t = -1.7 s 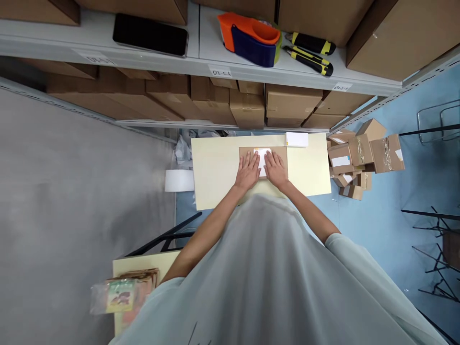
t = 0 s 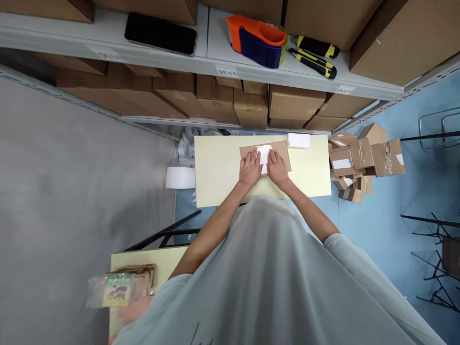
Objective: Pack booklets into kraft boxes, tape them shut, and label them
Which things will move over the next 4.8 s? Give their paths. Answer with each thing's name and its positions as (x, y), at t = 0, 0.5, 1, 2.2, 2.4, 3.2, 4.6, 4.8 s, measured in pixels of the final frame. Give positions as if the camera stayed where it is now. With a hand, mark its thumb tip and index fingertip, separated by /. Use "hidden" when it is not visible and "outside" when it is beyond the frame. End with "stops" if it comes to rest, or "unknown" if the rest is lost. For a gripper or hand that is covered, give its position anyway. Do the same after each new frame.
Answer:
small taped kraft box: (264, 158) (265, 163) (267, 165) (265, 173) (264, 168) (263, 169) (259, 170) (264, 176)
white shipping label: (264, 158) (265, 162) (265, 153) (265, 176) (265, 180) (264, 169) hidden hidden
left hand: (261, 165)/(260, 152) (256, 182)/(244, 167) (248, 178)/(244, 170) (255, 187)/(246, 173) (244, 177)/(241, 172) (254, 189)/(247, 176) (244, 172)/(240, 165) (256, 189)/(243, 165)
right hand: (269, 164)/(267, 153) (278, 176)/(285, 162) (289, 167)/(290, 162) (278, 185)/(281, 172) (285, 174)/(285, 170) (275, 187)/(280, 173) unknown

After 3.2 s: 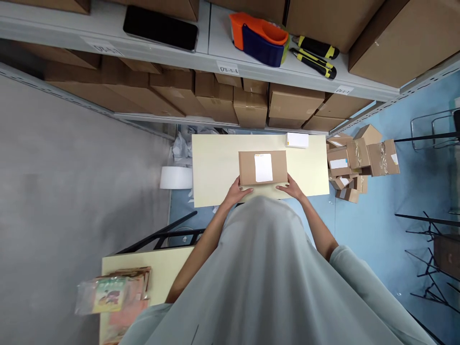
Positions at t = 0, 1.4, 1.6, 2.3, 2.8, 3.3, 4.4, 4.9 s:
small taped kraft box: (263, 168) (260, 169) (262, 175) (270, 164) (280, 166) (308, 175) (331, 191) (328, 199)
white shipping label: (264, 168) hidden hidden (288, 162) (281, 165) (312, 170) (334, 184) (328, 191)
left hand: (254, 188)/(247, 175) (244, 170)/(240, 164) (257, 188)/(243, 164) (296, 200)/(301, 184) (290, 181)/(278, 167) (323, 172)/(318, 162) (374, 185)/(369, 179) (359, 194)/(356, 190)

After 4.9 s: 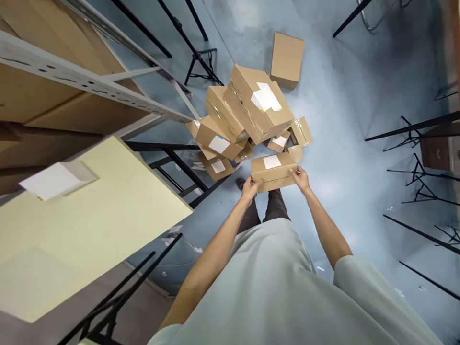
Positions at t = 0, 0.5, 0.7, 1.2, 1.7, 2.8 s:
small taped kraft box: (275, 172) (268, 153) (268, 153) (268, 153) (268, 153) hidden
white shipping label: (272, 162) (267, 155) (266, 153) (266, 153) (266, 153) hidden
left hand: (262, 182)/(258, 175) (262, 161)/(255, 156) (256, 171)/(250, 166) (213, 224)/(212, 217) outside outside
right hand: (289, 167)/(290, 167) (290, 147)/(291, 147) (290, 151)/(289, 151) (248, 180)/(251, 179) (62, 328)/(88, 297) outside

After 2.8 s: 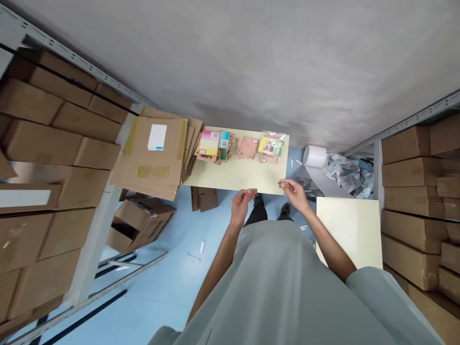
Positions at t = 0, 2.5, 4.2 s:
bunch of booklets with pink and yellow cover: (213, 144) (234, 161) (240, 147)
left hand: (250, 188)/(253, 195) (216, 159)/(216, 153) (224, 160)/(225, 155)
right hand: (280, 184)/(278, 183) (228, 156)/(243, 155) (234, 153)/(244, 146)

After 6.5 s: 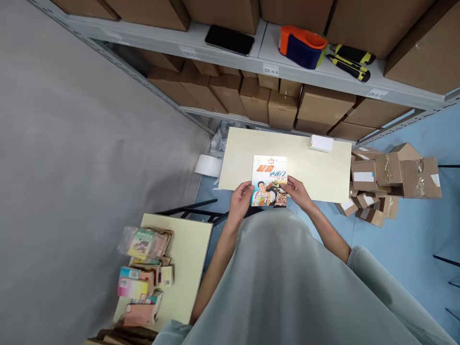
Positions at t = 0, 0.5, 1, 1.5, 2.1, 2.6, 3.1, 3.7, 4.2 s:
white booklet with orange title: (270, 181) (277, 168) (258, 154) (242, 160) (226, 155) (234, 157) (244, 162) (238, 175) (241, 163)
left hand: (255, 185)/(254, 184) (264, 170)/(262, 170) (251, 165)/(252, 163) (222, 153)/(230, 150) (213, 159)/(218, 155) (223, 163)/(227, 156) (231, 169)/(237, 167) (221, 161)/(225, 159) (224, 166)/(230, 166)
right hand: (279, 184)/(275, 178) (289, 171)/(285, 165) (251, 161)/(259, 160) (244, 153)/(248, 162) (231, 155)/(244, 149) (235, 154)/(241, 154) (241, 167)/(248, 159) (242, 172)/(245, 164) (246, 166)/(251, 163)

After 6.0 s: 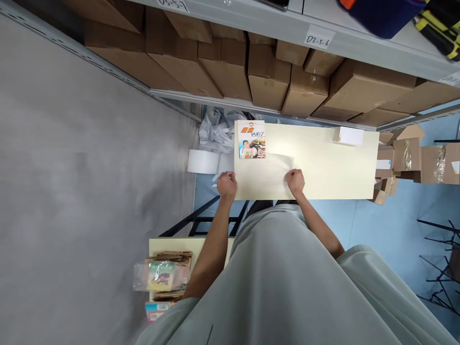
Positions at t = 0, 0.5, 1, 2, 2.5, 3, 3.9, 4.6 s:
white booklet with orange title: (252, 140) (252, 140) (252, 140) (252, 140) (251, 140) (276, 133) (322, 177) (322, 177)
translucent white foam wrap sheet: (262, 175) (257, 183) (304, 182) (307, 172) (289, 171) (289, 171) (284, 177) (279, 176)
left hand: (232, 175)/(234, 175) (229, 187)/(231, 188) (258, 182)/(257, 183) (281, 173)/(281, 174) (241, 149)/(237, 146) (270, 141)/(270, 142) (245, 160)/(247, 160) (246, 155)/(248, 155)
right hand: (290, 173)/(288, 174) (282, 182)/(282, 184) (325, 174)/(327, 177) (324, 167)/(324, 167) (261, 155)/(260, 152) (279, 143)/(279, 140) (328, 180)/(326, 181) (328, 180)/(325, 181)

